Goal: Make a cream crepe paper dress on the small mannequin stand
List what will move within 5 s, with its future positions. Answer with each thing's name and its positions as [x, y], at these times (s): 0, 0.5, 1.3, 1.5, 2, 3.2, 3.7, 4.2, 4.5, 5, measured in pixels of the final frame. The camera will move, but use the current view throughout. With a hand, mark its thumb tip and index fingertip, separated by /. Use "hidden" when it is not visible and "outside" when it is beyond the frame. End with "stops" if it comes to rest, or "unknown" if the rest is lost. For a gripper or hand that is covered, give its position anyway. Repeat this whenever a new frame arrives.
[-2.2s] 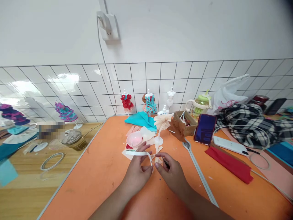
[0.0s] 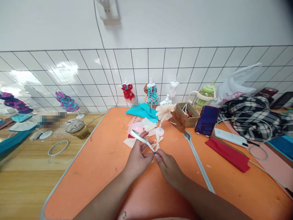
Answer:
white tape roll: [140, 137] [141, 138] [146, 138] [145, 139] [140, 142] [137, 140] [140, 142] [140, 143] [140, 142] [128, 135]
small black thread snips: [156, 153] [156, 153] [170, 151] [167, 148] [170, 152] [166, 156] [156, 153] [156, 153] [157, 152] [160, 166]
left hand: [154, 154]/[146, 133] [155, 154]/[147, 133] [154, 148]/[156, 143] [150, 143]/[156, 144] [152, 143]/[154, 144] [153, 148]/[150, 137] [155, 152]/[151, 136] [156, 152]/[151, 137] [154, 149]/[152, 137] [142, 139]/[144, 135]
right hand: [156, 155]/[156, 162] [156, 155]/[158, 163] [161, 151]/[161, 153] [159, 150]/[162, 153] [161, 154]/[163, 152] [161, 153]/[159, 157] [158, 155]/[157, 162] [157, 155]/[157, 162] [156, 155]/[160, 163] [155, 170]/[155, 171]

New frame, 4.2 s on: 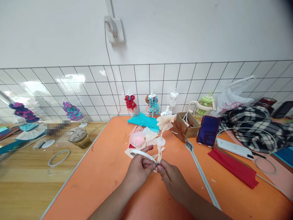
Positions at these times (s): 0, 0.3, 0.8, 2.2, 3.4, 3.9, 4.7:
white tape roll: [141, 153] [142, 153] [131, 145] [149, 154] [145, 149] [147, 151] [140, 153]
small black thread snips: [158, 164] [159, 164] [162, 179] [168, 165] [169, 167] [168, 167] [169, 163]
left hand: [158, 164]/[153, 148] [156, 161]/[154, 147] [144, 149]/[146, 146] [162, 166]/[158, 152] [153, 156]/[156, 152] [157, 165]/[154, 152] [157, 163]/[151, 145]
right hand: [159, 167]/[159, 174] [158, 167]/[162, 176] [158, 183]/[158, 185] [161, 164]/[159, 168] [159, 167]/[160, 169] [159, 169]/[159, 171] [164, 161]/[165, 159]

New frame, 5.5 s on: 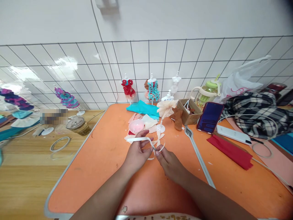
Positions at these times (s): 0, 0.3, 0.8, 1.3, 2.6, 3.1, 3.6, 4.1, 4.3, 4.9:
white tape roll: [137, 139] [135, 138] [135, 139] [139, 141] [129, 131] [139, 135] [143, 138] [138, 135] [138, 135] [141, 138]
small black thread snips: [156, 150] [156, 150] [155, 149] [157, 149] [164, 179] [165, 153] [171, 147] [165, 150] [162, 150] [155, 150]
left hand: [154, 147]/[150, 131] [153, 145]/[147, 128] [153, 147]/[147, 128] [156, 150]/[150, 131] [139, 132]/[139, 130] [153, 147]/[150, 136] [157, 155]/[153, 132] [152, 149]/[145, 128] [152, 150]/[147, 129] [156, 153]/[149, 130]
right hand: [157, 152]/[157, 157] [157, 152]/[157, 158] [157, 152]/[157, 157] [157, 152]/[156, 155] [165, 173]/[160, 188] [158, 153]/[158, 152] [163, 145]/[164, 147] [162, 149]/[161, 155] [159, 152]/[158, 162] [157, 153]/[157, 160]

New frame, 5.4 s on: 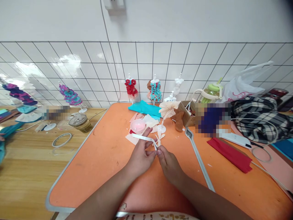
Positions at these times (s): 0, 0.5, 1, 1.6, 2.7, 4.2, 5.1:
white tape roll: [142, 137] [140, 133] [132, 131] [139, 131] [140, 133] [140, 134] [134, 130]
small black thread snips: [156, 149] [156, 149] [156, 154] [204, 145] [157, 149] [158, 147] [168, 152]
left hand: [159, 152]/[151, 129] [150, 137]/[149, 129] [150, 140]/[141, 126] [154, 146]/[148, 126] [154, 149]/[148, 126] [154, 142]/[145, 125] [150, 141]/[139, 120]
right hand: [158, 152]/[158, 158] [157, 153]/[157, 160] [158, 156]/[158, 164] [193, 140]/[190, 139] [160, 152]/[161, 163] [159, 152]/[158, 159] [161, 151]/[158, 144]

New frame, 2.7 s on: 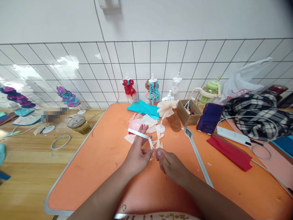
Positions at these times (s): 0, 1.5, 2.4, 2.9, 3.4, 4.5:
white tape roll: [138, 134] [138, 135] [132, 131] [142, 135] [134, 132] [138, 138]
small black thread snips: [155, 150] [157, 148] [166, 152] [168, 150] [155, 150] [157, 150]
left hand: [153, 150]/[146, 126] [152, 142]/[143, 125] [148, 142]/[137, 121] [155, 155]/[148, 127] [151, 149]/[141, 125] [157, 154]/[147, 127]
right hand: [159, 153]/[160, 163] [158, 152]/[157, 159] [159, 152]/[156, 145] [160, 148]/[159, 150] [159, 151]/[155, 160] [158, 153]/[159, 160]

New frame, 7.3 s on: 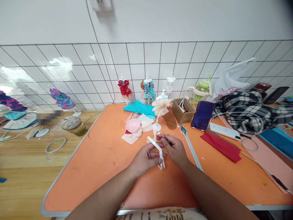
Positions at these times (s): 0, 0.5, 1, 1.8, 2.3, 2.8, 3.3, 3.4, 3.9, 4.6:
white tape roll: [154, 144] [138, 135] [136, 133] [132, 133] [133, 133] [133, 135] [135, 134] [134, 133] [130, 132] [131, 136]
small black thread snips: [168, 141] [169, 140] [165, 146] [152, 146] [155, 149] [155, 148] [156, 147] [158, 146] [176, 135] hidden
left hand: [164, 160]/[164, 146] [154, 149]/[149, 131] [151, 146]/[146, 128] [150, 143]/[143, 126] [152, 145]/[141, 124] [153, 146]/[141, 124] [152, 144]/[142, 125] [151, 144]/[141, 125] [147, 142]/[139, 124] [149, 143]/[140, 124]
right hand: [162, 139]/[157, 136] [162, 139]/[157, 136] [159, 144]/[155, 142] [153, 150]/[151, 153] [153, 151]/[152, 152] [153, 150]/[152, 153] [154, 148]/[153, 152] [155, 147]/[153, 148] [169, 135]/[166, 134] [160, 144]/[157, 147]

